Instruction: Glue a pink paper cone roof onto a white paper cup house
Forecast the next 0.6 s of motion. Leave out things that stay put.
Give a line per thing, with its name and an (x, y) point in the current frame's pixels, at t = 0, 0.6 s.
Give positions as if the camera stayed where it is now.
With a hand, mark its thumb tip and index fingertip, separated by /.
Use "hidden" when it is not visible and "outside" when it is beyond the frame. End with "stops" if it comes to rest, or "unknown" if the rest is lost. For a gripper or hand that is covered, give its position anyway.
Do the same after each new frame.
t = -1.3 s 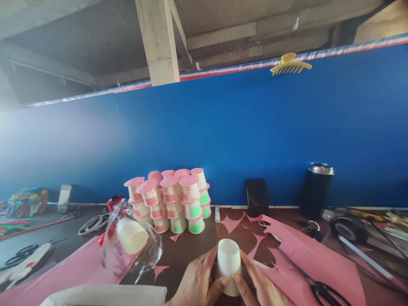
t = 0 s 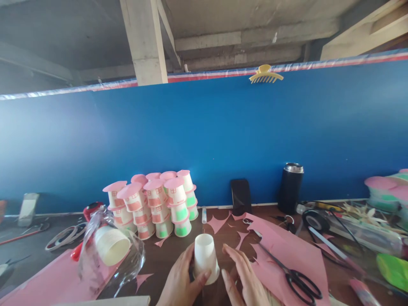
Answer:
left hand: (207, 269)/(200, 243) (210, 278)/(204, 247)
right hand: (228, 270)/(226, 247) (244, 214)/(235, 213)

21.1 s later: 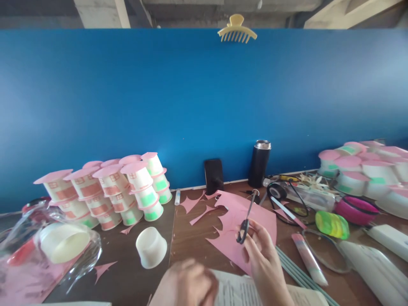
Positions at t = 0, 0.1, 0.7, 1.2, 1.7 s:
black-handled scissors: (246, 223) (243, 223) (241, 223) (242, 224) (230, 232)
pink paper scrap: (212, 196) (212, 196) (217, 196) (218, 186) (276, 155)
left hand: (217, 288)/(217, 297) (212, 242)/(215, 255) (219, 203)/(215, 201) (210, 185)/(208, 189) (273, 156)/(269, 160)
right hand: (244, 226)/(246, 220) (242, 230)/(243, 221) (242, 231)/(240, 221) (242, 231)/(241, 221) (229, 238)/(226, 230)

